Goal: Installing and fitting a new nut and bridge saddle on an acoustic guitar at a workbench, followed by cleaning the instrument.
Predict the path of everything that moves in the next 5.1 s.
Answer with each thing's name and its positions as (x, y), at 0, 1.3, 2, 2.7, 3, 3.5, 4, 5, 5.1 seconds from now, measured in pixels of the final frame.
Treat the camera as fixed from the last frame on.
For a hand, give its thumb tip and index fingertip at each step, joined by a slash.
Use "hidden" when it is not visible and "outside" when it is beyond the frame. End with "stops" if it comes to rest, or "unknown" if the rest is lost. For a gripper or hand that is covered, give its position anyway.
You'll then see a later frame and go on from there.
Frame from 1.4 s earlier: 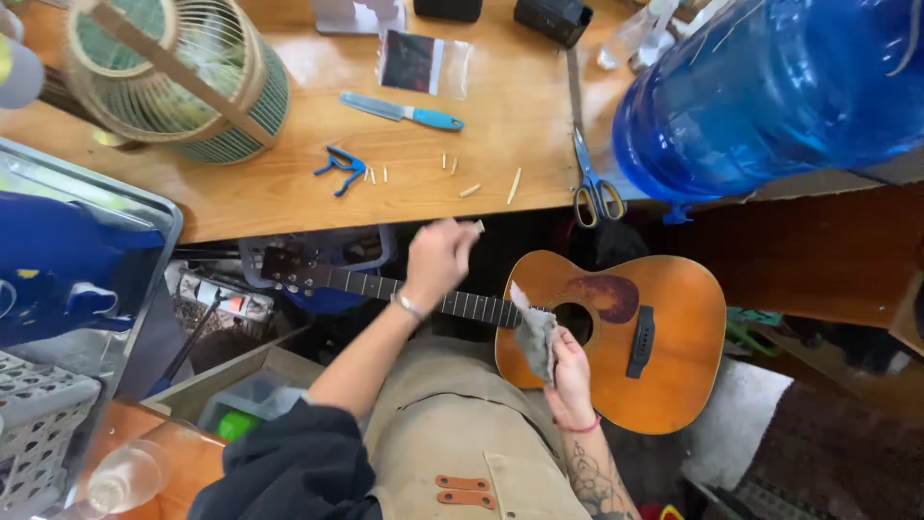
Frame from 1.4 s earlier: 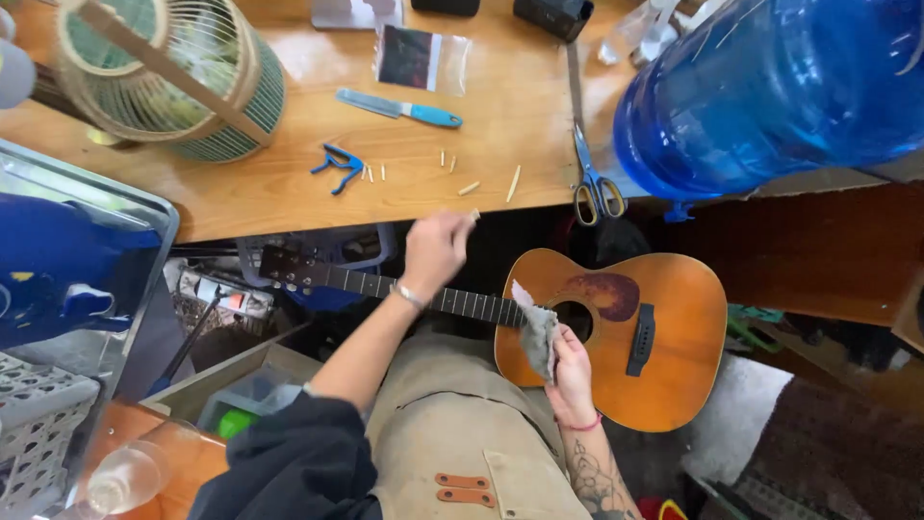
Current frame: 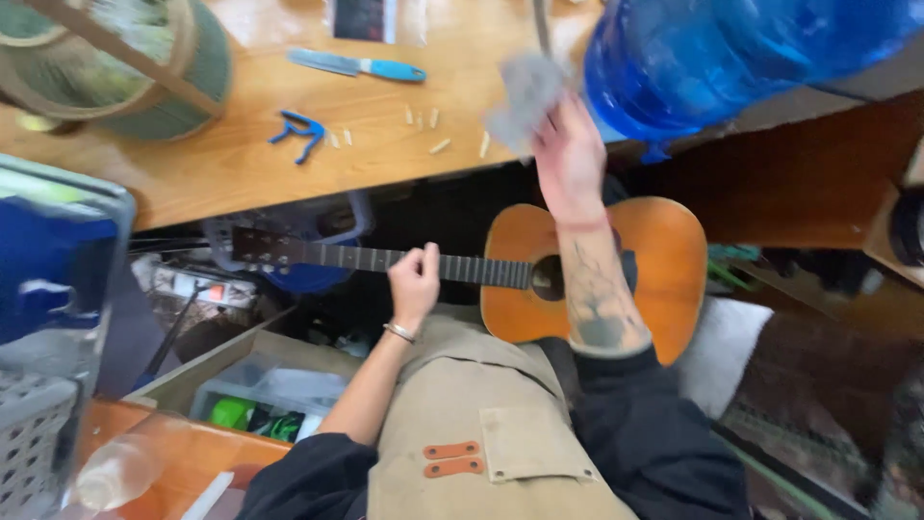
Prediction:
gray and pink cloths: (525, 98) (485, 73) stops
white bridge pin: (433, 118) (447, 106) (624, 325) (627, 315) (644, 316) (638, 303) stops
left hand: (431, 247)/(424, 278) (438, 109)/(436, 113) (601, 321)/(604, 319) (526, 312)/(529, 311) (498, 303)/(500, 303) (393, 267)/(407, 276) (367, 263)/(369, 270) stops
right hand: (557, 96)/(555, 90) (566, 286)/(560, 303) (600, 324)/(600, 310) (628, 312)/(629, 309) (646, 316)/(655, 314) (647, 302)/(651, 305) (641, 305)/(651, 307) (634, 298)/(638, 296) (634, 298)/(637, 294)

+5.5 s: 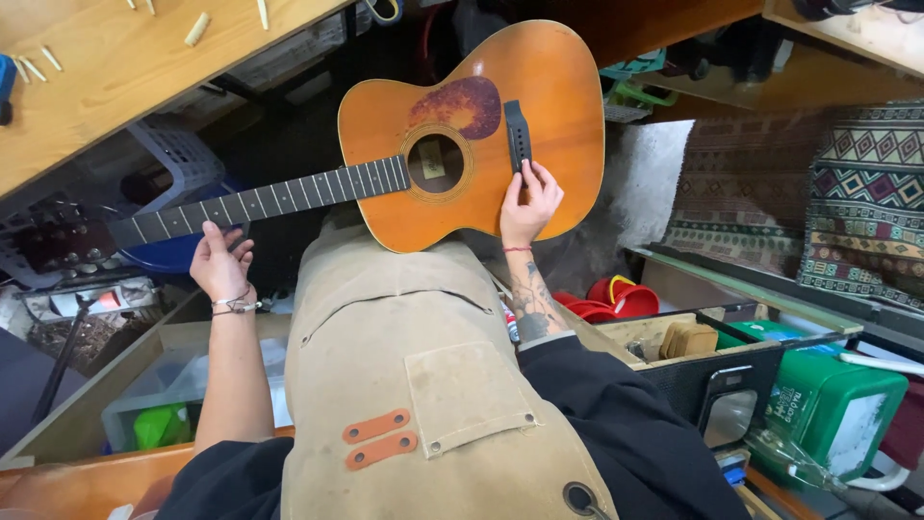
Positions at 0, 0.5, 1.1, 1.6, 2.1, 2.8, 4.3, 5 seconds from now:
white bridge pin: (150, 6) hidden hidden (434, 199) (472, 180) (520, 157) hidden (513, 155)
white bridge pin: (131, 3) (131, 3) (131, 3) (131, 3) (131, 3) (131, 3) (131, 3) (355, 85)
left hand: (204, 223)/(224, 230) (211, 148)/(226, 167) outside/(159, 3) (440, 216)/(434, 211) (429, 222)/(421, 203) (386, 224)/(379, 198) (154, 31)/(154, 31) (382, 151)/(393, 156)
right hand: (520, 173)/(524, 159) (521, 182)/(520, 162) (521, 177)/(523, 160) (441, 195)/(434, 192) (479, 182)/(474, 183) (527, 151)/(528, 153) (517, 154)/(534, 168) (451, 181)/(451, 169)

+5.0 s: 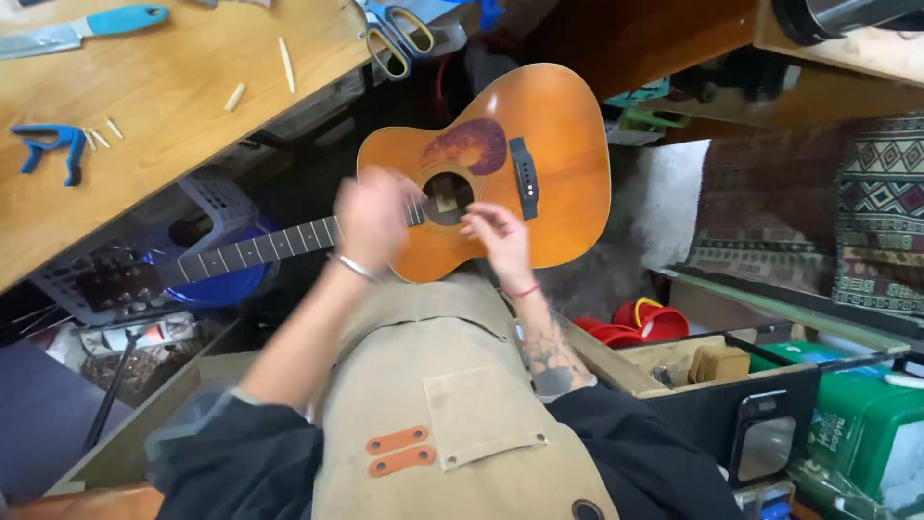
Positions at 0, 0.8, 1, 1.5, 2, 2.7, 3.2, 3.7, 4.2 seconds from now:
white bridge pin: (378, 136) (541, 184) (531, 185) hidden hidden hidden (527, 183) stops
white bridge pin: (114, 129) (114, 129) (114, 129) (114, 129) (114, 129) (311, 203) (427, 246) (530, 182) (520, 178)
left hand: (405, 193)/(416, 197) (438, 268)/(435, 248) (434, 274)/(431, 256) (430, 276)/(426, 260) (231, 170)/(239, 177) (201, 151)/(197, 155) (428, 243)/(425, 245) (395, 235)/(395, 237) (395, 240)/(395, 241)
right hand: (470, 217)/(469, 206) (544, 184)/(548, 184) (537, 185)/(541, 184) (528, 182)/(539, 180) (536, 182)/(554, 188) (528, 186)/(551, 187) (434, 249)/(430, 239) (533, 174)/(536, 173) (513, 176)/(530, 173)

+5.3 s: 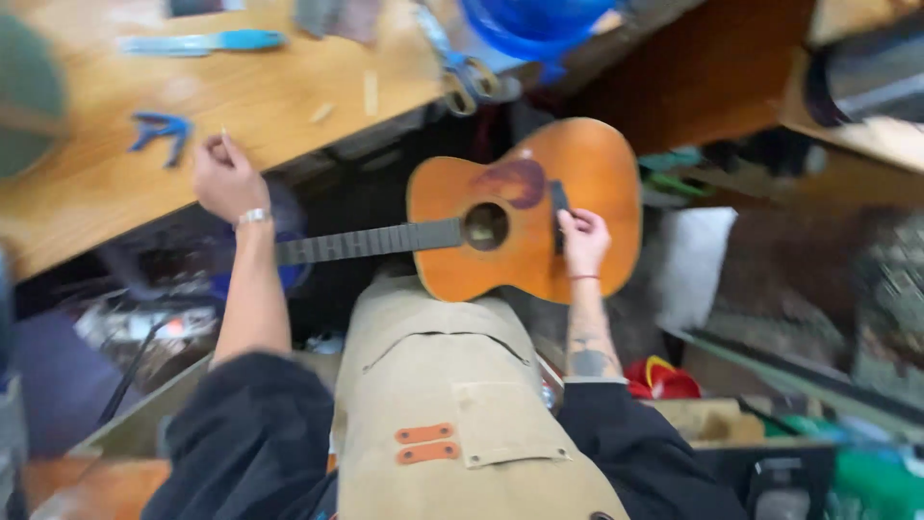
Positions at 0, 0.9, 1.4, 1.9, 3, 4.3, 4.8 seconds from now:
white bridge pin: (224, 136) (569, 206) hidden hidden (565, 206) stops
white bridge pin: (194, 131) (194, 131) (191, 132) (189, 134) (471, 246) (559, 200) (565, 202)
left hand: (225, 135)/(223, 137) (442, 252)/(443, 240) (345, 219)/(345, 213) (200, 141)/(186, 128) (464, 251)/(466, 246) (442, 270)/(444, 263) (435, 267)/(438, 261)
right hand: (561, 211)/(575, 211) (576, 203)/(575, 204) (562, 204)/(569, 202) (563, 202)/(573, 202) (472, 251)/(472, 238) (553, 199)/(566, 198) (564, 217)/(575, 209)

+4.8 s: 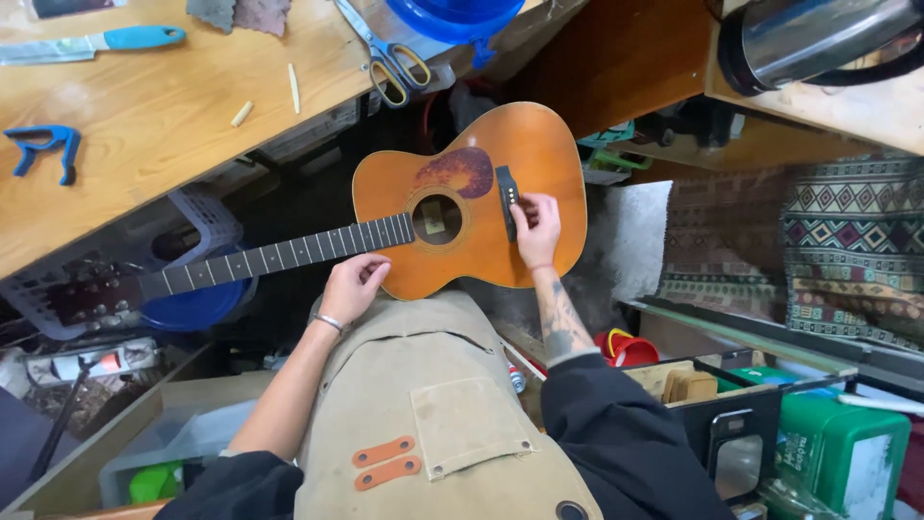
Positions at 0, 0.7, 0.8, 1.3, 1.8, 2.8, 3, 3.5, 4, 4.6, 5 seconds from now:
acoustic guitar: (462, 214) (462, 214) (462, 214) (462, 214) (462, 214) (462, 214) (462, 214) (447, 204) (437, 198) (456, 206) (472, 215)
left hand: (388, 267)/(391, 261) (387, 270)/(391, 265) (388, 270)/(391, 265) (384, 271)/(387, 265) (382, 270)/(384, 264) (378, 266)/(381, 265) (366, 265)/(368, 268) (320, 260)/(319, 254) (299, 268)/(304, 239) (299, 244)/(300, 250) (295, 247)/(298, 254)
right hand: (513, 203)/(522, 195) (498, 225)/(513, 199) (497, 225)/(513, 195) (493, 218)/(508, 191) (507, 207)/(508, 195) (525, 213)/(524, 187) (524, 219)/(532, 192) (537, 202)/(540, 199) (523, 197)/(529, 195) (517, 197)/(524, 199) (522, 207)/(529, 206)

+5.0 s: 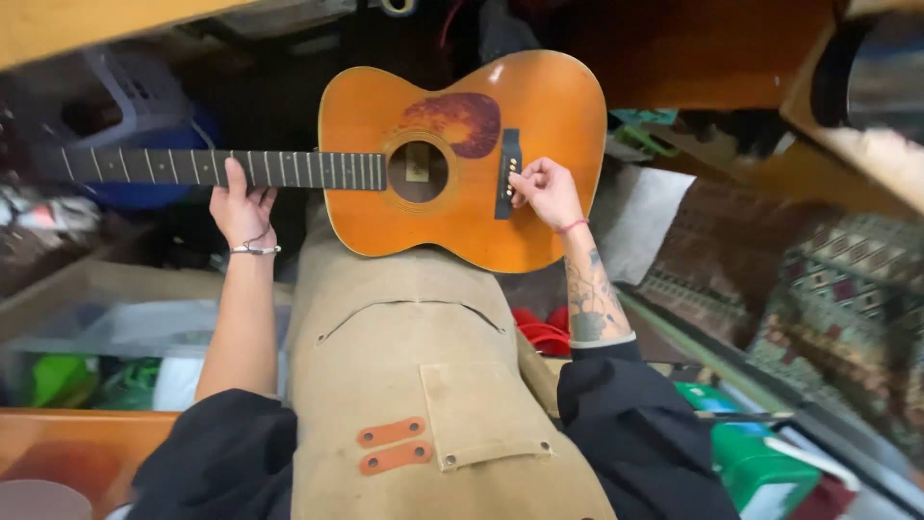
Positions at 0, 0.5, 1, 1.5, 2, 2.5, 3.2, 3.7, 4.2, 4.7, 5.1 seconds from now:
left hand: (231, 156)/(238, 163) (218, 152)/(225, 166) (229, 156)/(237, 172) (237, 163)/(242, 180) (245, 165)/(250, 180) (254, 163)/(257, 172) stops
right hand: (508, 177)/(518, 178) (502, 194)/(518, 191) (512, 202)/(518, 194) (508, 201)/(512, 197) (509, 194)/(512, 194) (509, 185)/(521, 188) (507, 177)/(523, 184) (512, 175)/(523, 182) (509, 164)/(525, 178) (509, 155)/(521, 175) (555, 147)/(541, 152)

